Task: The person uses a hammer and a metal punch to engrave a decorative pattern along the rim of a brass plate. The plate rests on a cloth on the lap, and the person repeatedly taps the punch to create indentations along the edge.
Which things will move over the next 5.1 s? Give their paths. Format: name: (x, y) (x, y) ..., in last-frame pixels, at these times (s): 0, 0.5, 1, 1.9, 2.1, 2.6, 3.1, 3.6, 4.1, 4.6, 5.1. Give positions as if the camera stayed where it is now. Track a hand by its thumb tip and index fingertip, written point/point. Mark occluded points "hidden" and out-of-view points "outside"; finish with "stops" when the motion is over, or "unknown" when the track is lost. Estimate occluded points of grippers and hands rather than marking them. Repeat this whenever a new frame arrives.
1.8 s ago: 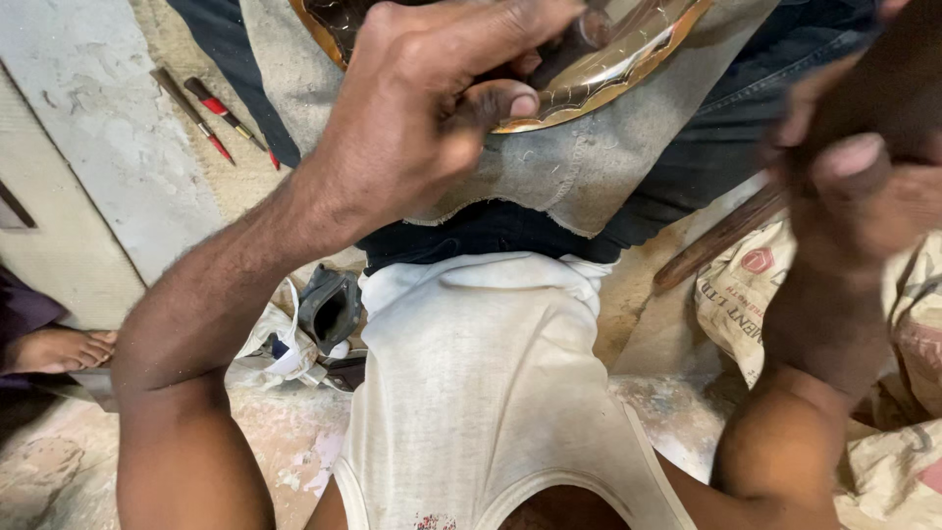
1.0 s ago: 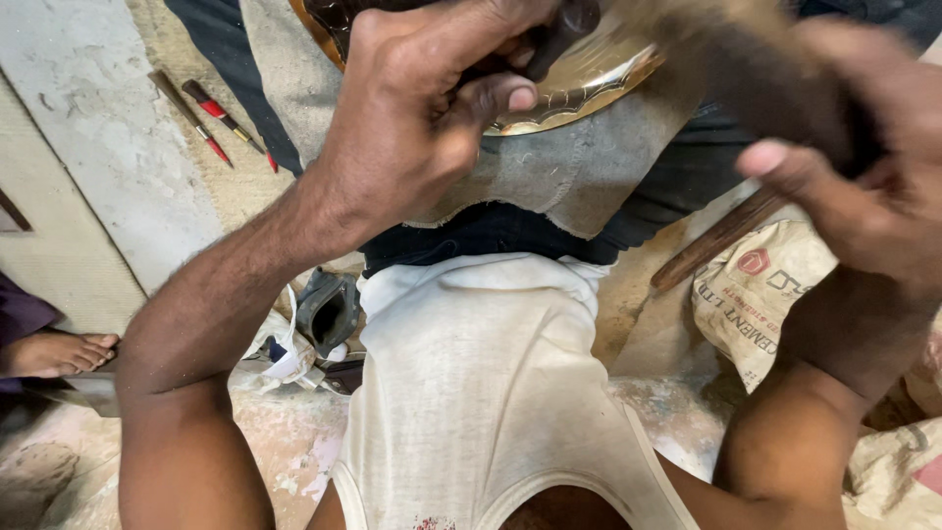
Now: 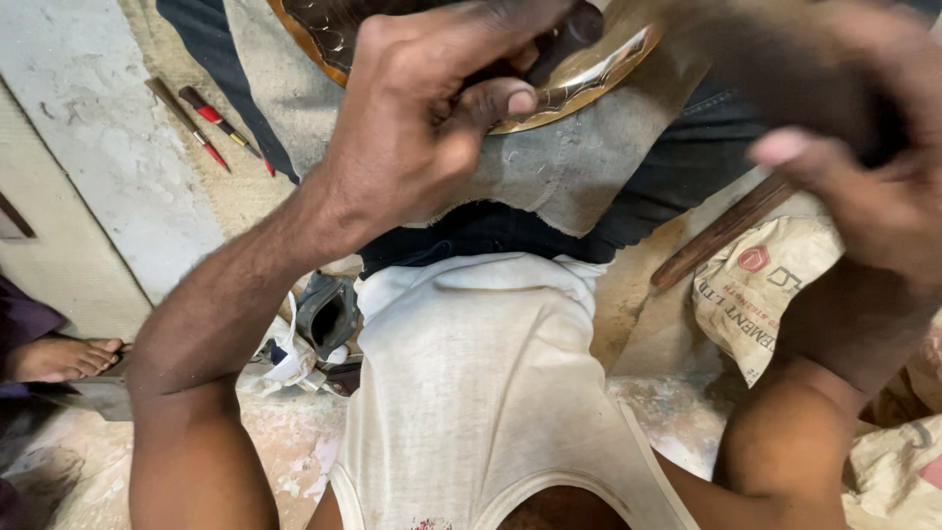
dark wooden mallet stick: (780, 71) (762, 71) (875, 63) (738, 69) (705, 64) (866, 48) (802, 74) (823, 66) (864, 57) (786, 49) (816, 54)
steel punch: (565, 41) (551, 31) (547, 33) (561, 52) (560, 68) (565, 35) (562, 32) (567, 37) (578, 43) (576, 39) (567, 30)
left hand: (528, 89)/(556, 8) (527, 82)/(537, 8) (529, 83)/(538, 14) (533, 90)/(545, 48) (546, 96)/(556, 44) (546, 87)/outside (539, 83)/(548, 13) (539, 81)/(553, 14) (528, 93)/(555, 13) (552, 89)/outside (549, 86)/outside
right hand: (787, 164)/(791, 113) (805, 135)/(799, 92) (773, 158)/(795, 90) (734, 170)/(789, 51) (726, 173)/(783, 57) (768, 148)/(813, 55) (774, 140)/(803, 68) (789, 142)/(811, 79) (799, 141)/(817, 87) (821, 118)/(834, 82) (798, 135)/(790, 115)

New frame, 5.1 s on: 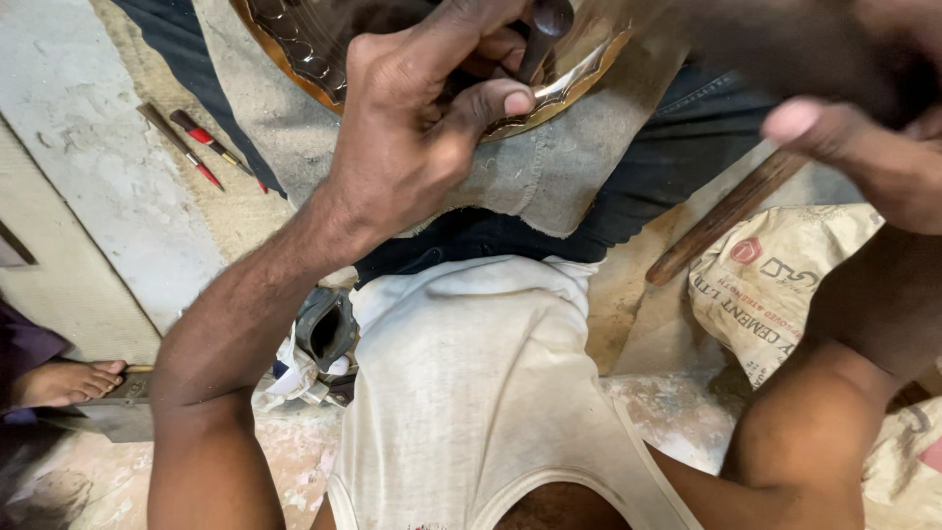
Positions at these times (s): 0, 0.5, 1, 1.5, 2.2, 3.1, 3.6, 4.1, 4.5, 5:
dark wooden mallet stick: (795, 47) (829, 51) (796, 56) (878, 48) (749, 5) (805, 60) (738, 55) (714, 59) (715, 64) (600, 57)
steel punch: (540, 40) (540, 40) (541, 43) (544, 48) (357, 25) (505, 60) (481, 49) (481, 45) (481, 47) (483, 68)
round brass plate: (437, 24) (437, 24) (437, 24) (437, 24) (448, 4) (439, 17) stops
left hand: (527, 94)/(529, 7) (525, 91)/(525, 7) (530, 90)/(532, 5) (522, 99)/(542, 21) (415, 86)/outside (473, 99)/(523, 22) (472, 94)/(488, 24) (463, 96)/(488, 19) (459, 95)/(476, 18) (462, 99)/(487, 29)
right hand: (783, 128)/(775, 108) (805, 141)/(852, 74) (774, 126)/(823, 50) (739, 138)/(784, 18) (656, 69)/outside (698, 158)/(755, 64) (676, 134)/(774, 9) (671, 134)/(732, 63) (652, 152)/(681, 52) (651, 168)/(683, 58)

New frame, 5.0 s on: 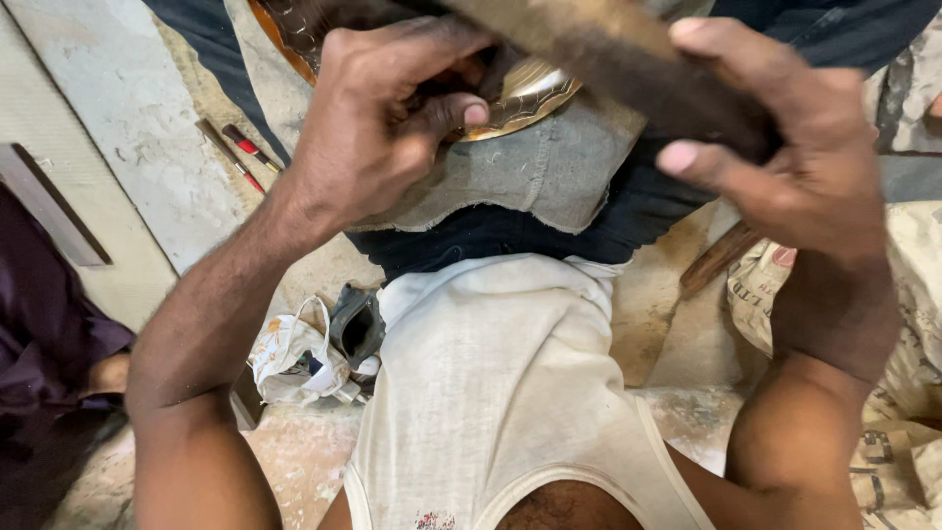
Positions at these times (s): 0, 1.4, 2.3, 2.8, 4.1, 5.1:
dark wooden mallet stick: (618, 56) (718, 63) (900, 32) (712, 52) (892, 23) (822, 34)
steel punch: (496, 71) (516, 46) (532, 45) (526, 54) (549, 48) (525, 37)
left hand: (478, 101)/(498, 33) (497, 97)/(506, 22) (517, 93)/(522, 11) (524, 93)/(520, 22) (538, 92)/(551, 13) (528, 83)/(524, 3)
right hand: (674, 165)/(704, 52) (727, 142)/(771, 3) (796, 131)/(884, 5) (739, 149)/(761, 15) (762, 120)/outside (778, 107)/outside

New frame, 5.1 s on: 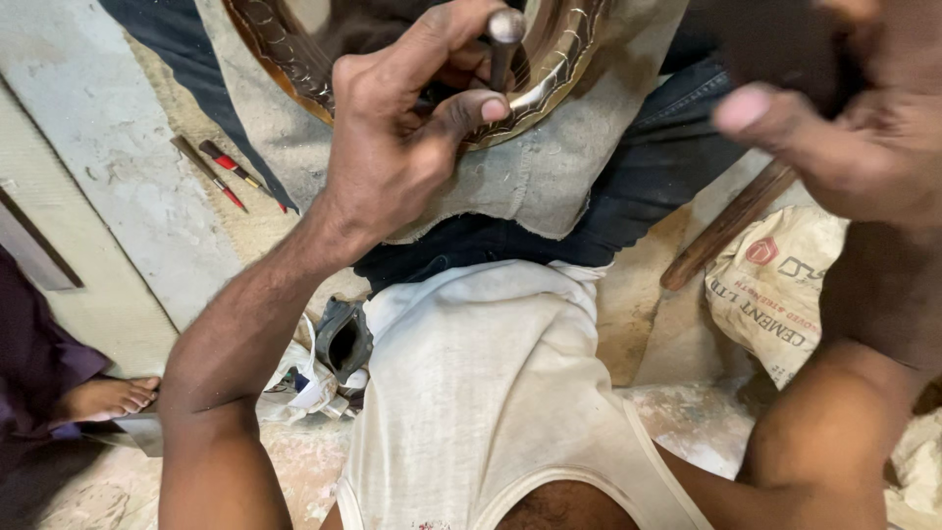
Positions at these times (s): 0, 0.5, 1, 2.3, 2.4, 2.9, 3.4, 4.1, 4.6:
dark wooden mallet stick: (780, 44) (749, 40) (743, 54) (750, 49) (789, 48) (580, 44) (643, 40) (610, 84) (756, 68)
steel punch: (502, 52) (500, 55) (499, 60) (499, 48) (500, 49) (501, 78) (439, 52) (483, 90) (463, 68)
round brass plate: (415, 26) (415, 26) (415, 26) (415, 26) (415, 26) (415, 26) (405, 28) (408, 46) (408, 46)
left hand: (506, 95)/(500, 19) (507, 101)/(499, 19) (500, 103)/(503, 33) (509, 92)/(499, 12) (508, 93)/(505, 4) (509, 104)/(498, 62) (461, 116)/(440, 26) (460, 113)/(477, 60) (454, 115)/(463, 41)
right hand: (744, 113)/(800, 4) (732, 121)/(781, 15) (706, 125)/(758, 18) (773, 109)/(827, 56) (781, 103)/(837, 56) (744, 130)/(790, 75) (583, 84)/outside (638, 168)/(732, 70) (713, 157)/(791, 39)

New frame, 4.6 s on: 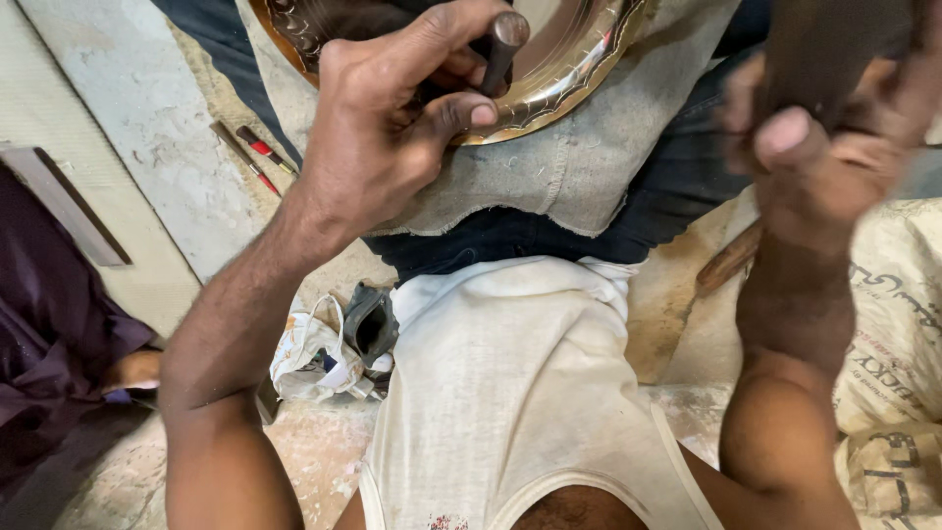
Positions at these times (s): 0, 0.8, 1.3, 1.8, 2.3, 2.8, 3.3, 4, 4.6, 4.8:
dark wooden mallet stick: (824, 52) (770, 67) (669, 64) (811, 66) (806, 56) (736, 67) (736, 70) (783, 60) (694, 56) (697, 56)
steel punch: (500, 53) (503, 53) (504, 64) (517, 55) (515, 50) (509, 51) (518, 55) (532, 54) (526, 65) (521, 60)
left hand: (488, 102)/(501, 25) (483, 98)/(498, 27) (485, 93)/(504, 31) (505, 107)/(513, 17) (506, 99)/(509, 20) (498, 98)/(503, 13) (494, 103)/(512, 20) (523, 99)/(527, 26) (528, 94)/(524, 41) (524, 93)/(522, 34)
right hand: (767, 149)/(868, 18) (690, 162)/(727, 42) (697, 155)/(756, 50) (747, 162)/(828, 45) (736, 152)/(764, 24) (744, 142)/(825, 22) (724, 161)/(784, 42) (759, 148)/(833, 40) (744, 157)/(786, 33) (747, 155)/(782, 33)

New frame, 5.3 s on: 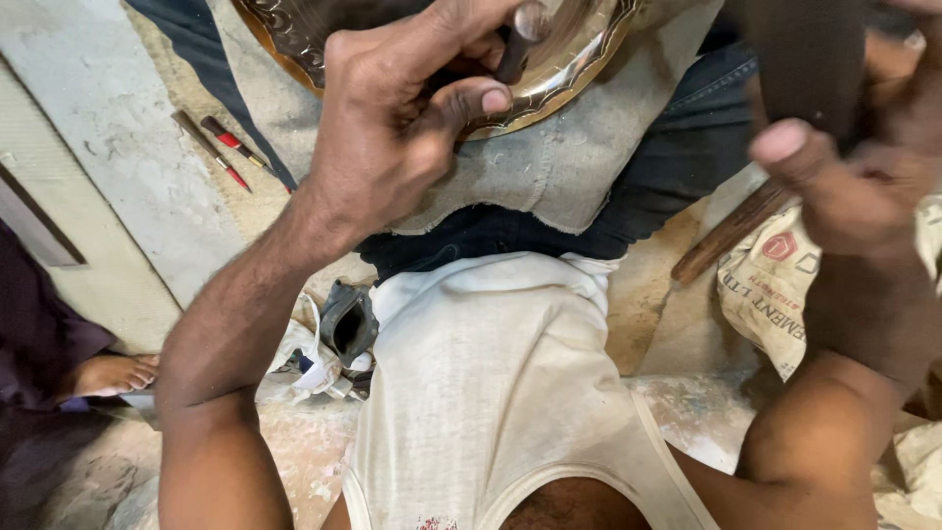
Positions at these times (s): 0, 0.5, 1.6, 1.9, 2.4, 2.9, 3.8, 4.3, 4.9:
dark wooden mallet stick: (807, 59) (658, 63) (817, 43) (832, 50) (759, 44) (708, 30) (742, 28) (764, 23) (892, 5)
steel punch: (520, 44) (517, 68) (532, 39) (535, 40) (540, 46) (535, 54) (536, 36) (533, 38) (542, 29)
left hand: (497, 90)/(511, 17) (504, 93)/(526, 26) (522, 89)/(526, 3) (521, 87)/outside (526, 89)/(532, 21) (534, 90)/(531, 46) (543, 78)/(529, 36) (530, 82)/(532, 28) (539, 76)/(541, 12)
right hand: (734, 162)/(772, 48) (746, 178)/(788, 89) (773, 113)/(769, 116) (796, 116)/(792, 121) (785, 127)/(782, 124) (825, 95)/(816, 111) (801, 78)/(768, 88) (827, 92)/(803, 67) (801, 98)/(810, 21)

